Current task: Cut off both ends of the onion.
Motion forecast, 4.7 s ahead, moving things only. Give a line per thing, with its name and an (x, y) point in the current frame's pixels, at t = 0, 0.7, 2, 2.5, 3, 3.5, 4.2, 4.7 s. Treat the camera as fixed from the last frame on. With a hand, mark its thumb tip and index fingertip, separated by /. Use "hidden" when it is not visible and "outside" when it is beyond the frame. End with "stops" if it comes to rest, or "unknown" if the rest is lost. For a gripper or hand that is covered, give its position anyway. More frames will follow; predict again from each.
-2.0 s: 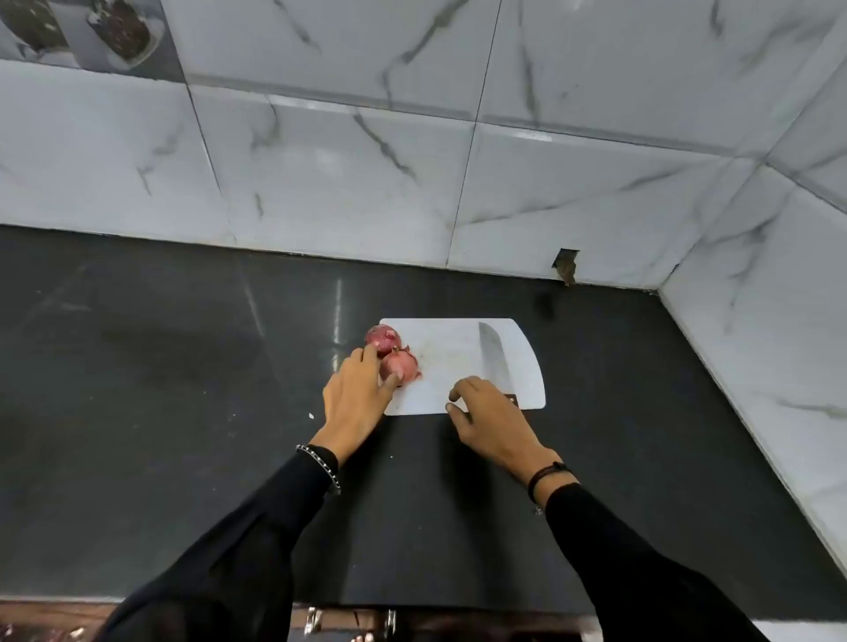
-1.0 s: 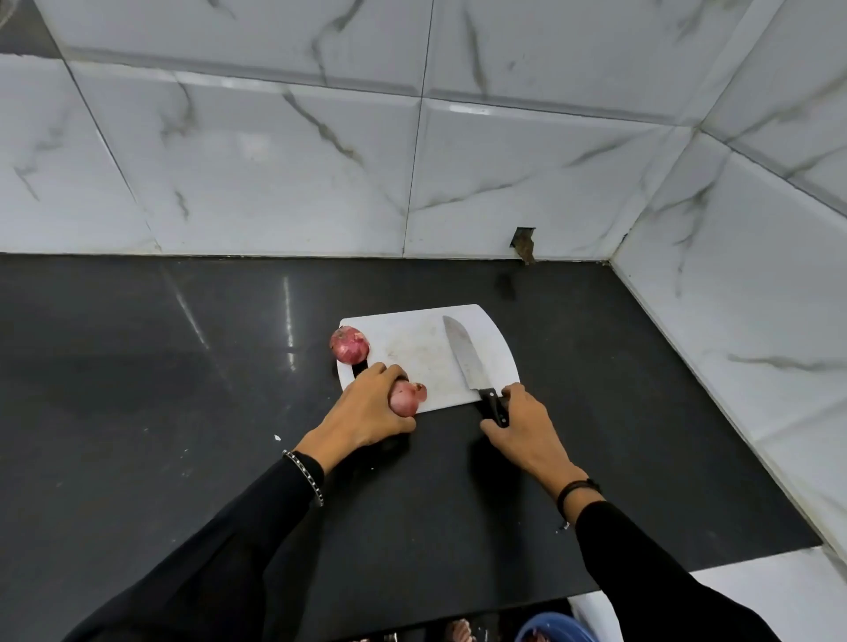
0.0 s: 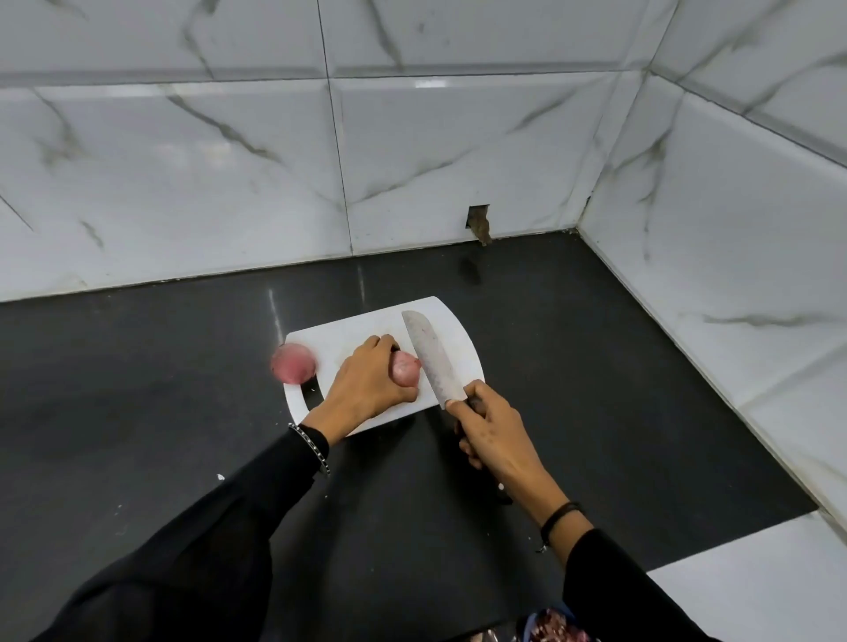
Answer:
small red onion: (404, 369) (399, 361) (407, 360) (407, 354) (412, 354) stops
black-handled kitchen knife: (447, 385) (441, 366) (444, 383) (432, 361) (433, 359) (433, 360) (431, 365) (432, 374)
left hand: (420, 390)/(402, 356) (417, 381)/(398, 331) (411, 377)/(402, 342) (414, 368)/(402, 357) (419, 367)/(403, 354) (422, 368)/(404, 350) (423, 368)/(407, 346) (425, 365)/(415, 335)
right hand: (451, 398)/(457, 408) (437, 370)/(458, 395) (442, 380)/(450, 404) (434, 372)/(437, 383) (438, 376)/(441, 384) (440, 381)/(440, 386) (435, 396)/(434, 392) (431, 406)/(431, 399)

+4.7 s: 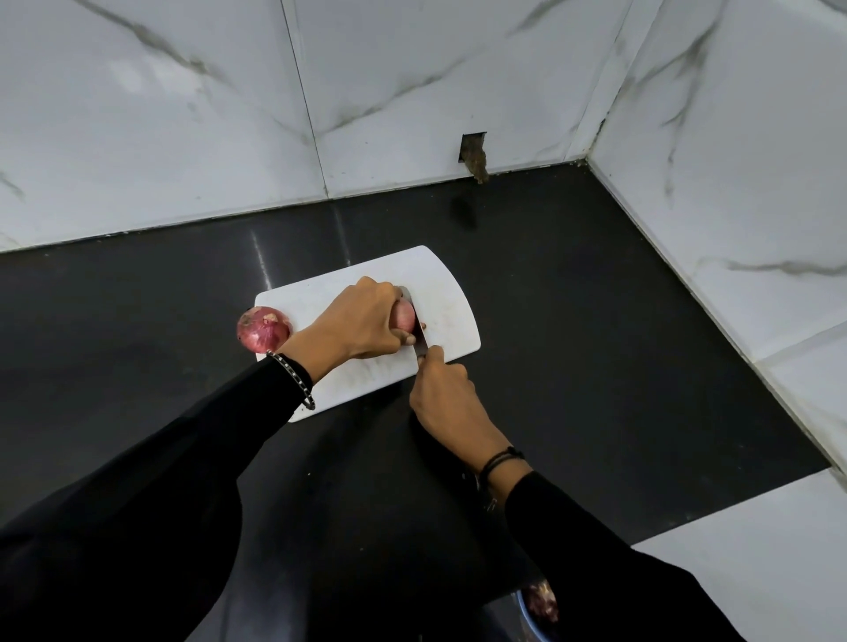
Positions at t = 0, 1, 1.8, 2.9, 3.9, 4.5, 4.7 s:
small red onion: (402, 315) (389, 327) (374, 333) (390, 341) (325, 346) (345, 354) (356, 357)
black-handled kitchen knife: (421, 342) (425, 359) (431, 365) (429, 362) (439, 367) (398, 387) (414, 394)
onion tip slice with papery skin: hidden hidden hidden hidden (366, 340) (388, 335) (395, 334)
left hand: (413, 330)/(402, 295) (402, 348)/(385, 315) (393, 358)/(371, 308) (378, 351)/(378, 325) (350, 371)/(327, 318) (372, 376)/(345, 329) (382, 376)/(353, 335)
right hand: (421, 377)/(420, 368) (426, 372)/(434, 382) (430, 367)/(430, 385) (429, 369)/(431, 381) (441, 373)/(441, 391) (395, 398)/(401, 420) (413, 405)/(419, 424)

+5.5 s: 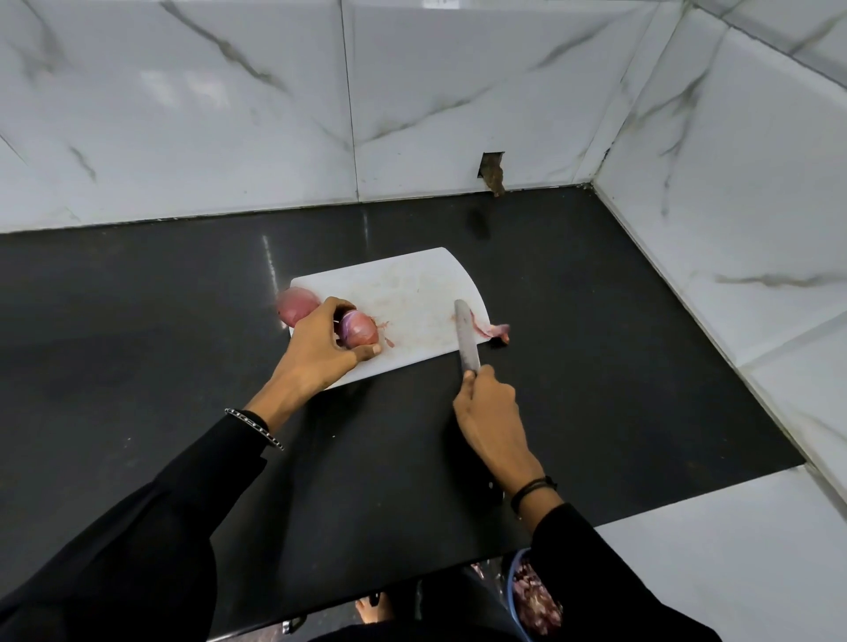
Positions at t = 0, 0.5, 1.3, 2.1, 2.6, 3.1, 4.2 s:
small red onion: (359, 330) (373, 333) (419, 318) (430, 313) (435, 313) stops
black-handled kitchen knife: (470, 361) (451, 364) (481, 347) (465, 329) (466, 323) (468, 331) (456, 321)
onion tip slice with papery skin: (466, 319) (560, 334) stops
left hand: (379, 348)/(357, 310) (391, 354)/(373, 309) (432, 345)/(423, 297) (441, 331)/(432, 289) (440, 327)/(437, 299) (442, 329)/(440, 296) (455, 335)/(440, 290)
right hand: (466, 368)/(468, 385) (449, 376)/(455, 392) (485, 349)/(484, 377) (461, 334)/(463, 350) (467, 340)/(469, 343) (469, 350)/(471, 353) (453, 355)/(456, 344)

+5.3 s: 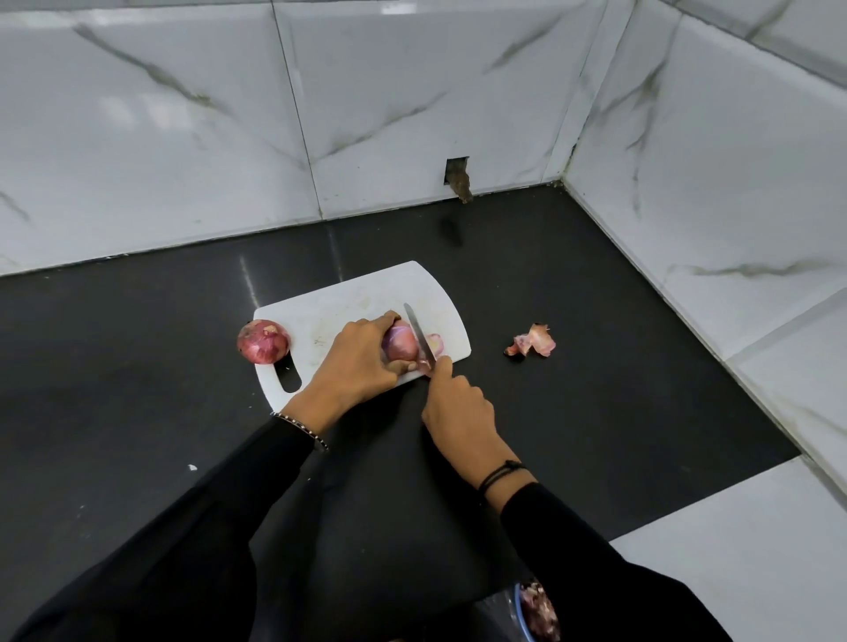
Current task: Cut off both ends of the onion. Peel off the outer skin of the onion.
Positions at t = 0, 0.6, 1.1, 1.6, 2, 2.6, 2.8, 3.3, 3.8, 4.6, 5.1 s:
small red onion: (401, 342) (399, 354) (344, 343) (359, 354) (385, 359) (415, 359) (430, 354) (489, 329) (503, 315) (505, 314) (508, 324)
black-handled kitchen knife: (427, 353) (436, 355) (453, 352) (419, 381) (506, 365) (448, 360) (460, 365) (465, 380) stops
pale pink onion end slice: (434, 344) (434, 345) (435, 346) (441, 348) (512, 339) (512, 334) (512, 334) hidden hidden hidden hidden
left hand: (418, 365)/(401, 327) (417, 376)/(397, 326) (369, 366)/(348, 329) (386, 373)/(362, 339) (411, 374)/(389, 345) (443, 381)/(415, 330) (458, 376)/(430, 329) (519, 321)/(483, 326) (518, 328)/(496, 305) (504, 342)/(496, 291) (505, 350)/(498, 301)
right hand: (441, 392)/(442, 364) (437, 379)/(445, 378) (453, 376)/(460, 372) (423, 399)/(432, 402) (506, 381)/(510, 388) (448, 381)/(459, 353) (451, 375)/(467, 361) (510, 326)/(509, 316) (532, 314)/(528, 307) (522, 342)/(528, 311) (524, 349)/(530, 324)

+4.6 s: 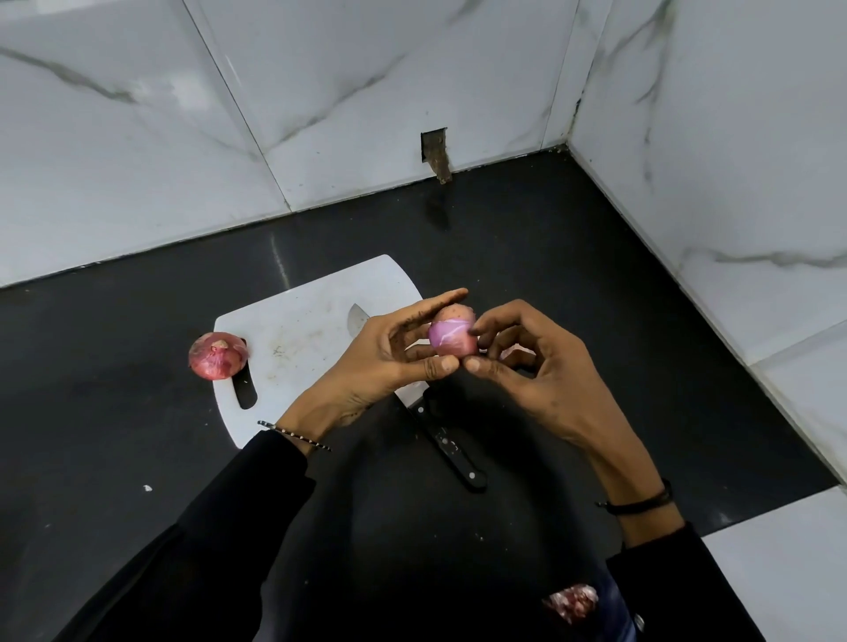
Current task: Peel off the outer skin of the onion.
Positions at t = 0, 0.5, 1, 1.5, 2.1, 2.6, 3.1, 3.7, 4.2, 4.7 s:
small red onion: (454, 332) (459, 344) (461, 339) (456, 333) (459, 335) (458, 339) (452, 339) (456, 344) (454, 352) (457, 354)
left hand: (453, 365)/(452, 300) (456, 372)/(457, 310) (456, 374)/(456, 313) (451, 368)/(453, 308) (451, 368)/(455, 306) (452, 371)/(453, 309) (452, 370)/(449, 310) (461, 369)/(456, 317) (461, 378)/(456, 323) (459, 382)/(452, 318)
right hand: (469, 368)/(474, 332) (470, 376)/(478, 347) (472, 375)/(484, 336) (469, 375)/(472, 360) (469, 374)/(479, 339) (467, 376)/(477, 352) (482, 359)/(487, 333) (486, 355)/(486, 342) (485, 364)/(488, 347) (490, 370)/(487, 349)

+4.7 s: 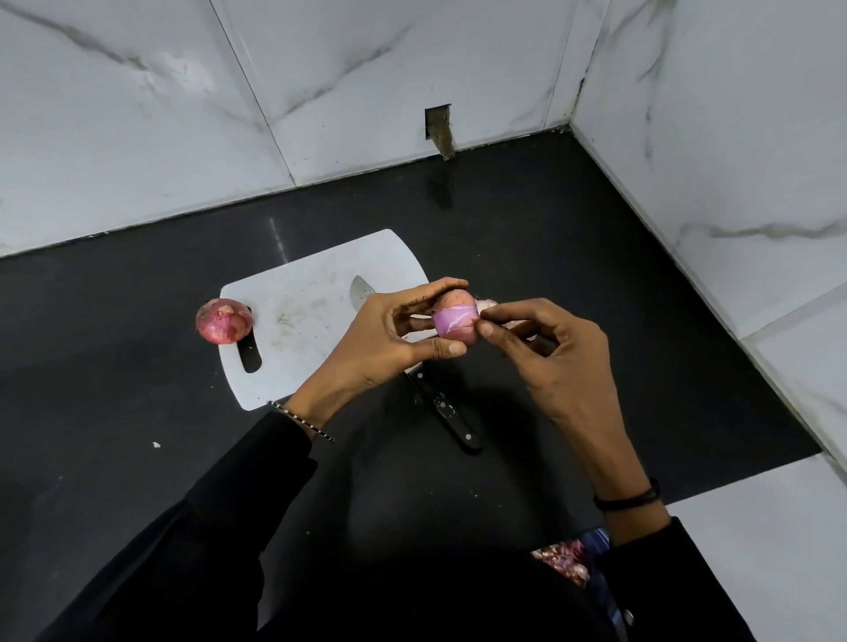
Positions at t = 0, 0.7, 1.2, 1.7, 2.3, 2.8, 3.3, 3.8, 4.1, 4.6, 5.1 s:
piece of onion skin: hidden hidden hidden hidden hidden hidden (486, 318) (495, 328) (487, 341) (487, 341) hidden
left hand: (457, 344)/(451, 284) (475, 348)/(464, 294) (454, 349)/(447, 289) (459, 345)/(446, 285) (460, 339)/(445, 279) (464, 338)/(454, 298) (473, 337)/(453, 305) (449, 336)/(445, 300) (447, 332)/(455, 297) (438, 306)/(453, 291) (442, 306)/(458, 292)
right hand: (487, 330)/(484, 310) (489, 334)/(488, 321) (489, 331)/(491, 308) (482, 334)/(486, 307) (479, 327)/(479, 309) (473, 336)/(479, 329) (509, 320)/(509, 319) (511, 323)/(513, 312) (454, 350)/(478, 307) (446, 355)/(475, 318) (449, 349)/(475, 342)

